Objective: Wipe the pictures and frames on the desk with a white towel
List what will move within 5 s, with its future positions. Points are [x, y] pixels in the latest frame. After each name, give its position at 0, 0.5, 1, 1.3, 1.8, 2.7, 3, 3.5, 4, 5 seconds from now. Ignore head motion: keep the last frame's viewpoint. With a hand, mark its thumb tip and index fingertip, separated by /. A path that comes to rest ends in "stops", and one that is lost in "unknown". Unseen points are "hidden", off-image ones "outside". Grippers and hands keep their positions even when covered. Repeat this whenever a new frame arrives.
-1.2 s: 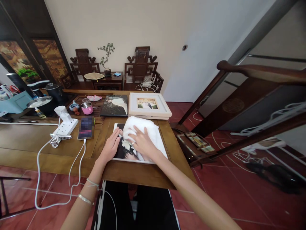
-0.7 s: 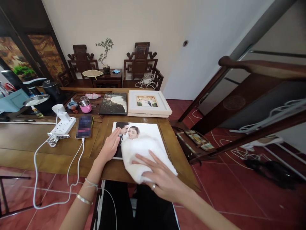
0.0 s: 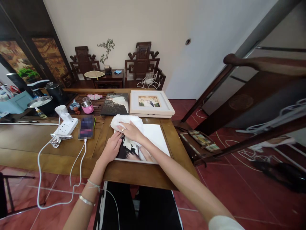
white towel: [127, 125] [158, 130] [162, 152] [155, 129] [161, 151] [150, 134] [149, 159] [144, 126] [145, 158] [144, 157]
right hand: [117, 125]/[115, 125] [154, 131]/[151, 130] [162, 172]/[159, 174] [151, 133]/[149, 130] [160, 168]/[158, 172] [143, 143]/[139, 144] [146, 178]/[143, 182] [134, 129]/[131, 130] [141, 177]/[135, 178] [139, 175]/[134, 175]

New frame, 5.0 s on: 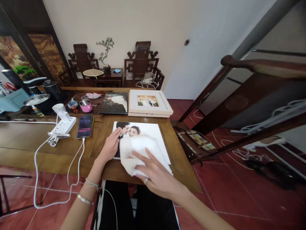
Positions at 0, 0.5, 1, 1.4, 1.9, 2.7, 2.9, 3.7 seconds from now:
white towel: [142, 156] [149, 134] [144, 159] [156, 135] [128, 123] [159, 159] [157, 145] [161, 157]
right hand: [137, 174]/[133, 174] [135, 139]/[131, 136] [143, 179]/[139, 183] [148, 140]/[143, 139] [121, 124]/[119, 125] [157, 178]/[156, 182] [154, 159]/[150, 157] [157, 175]/[157, 180]

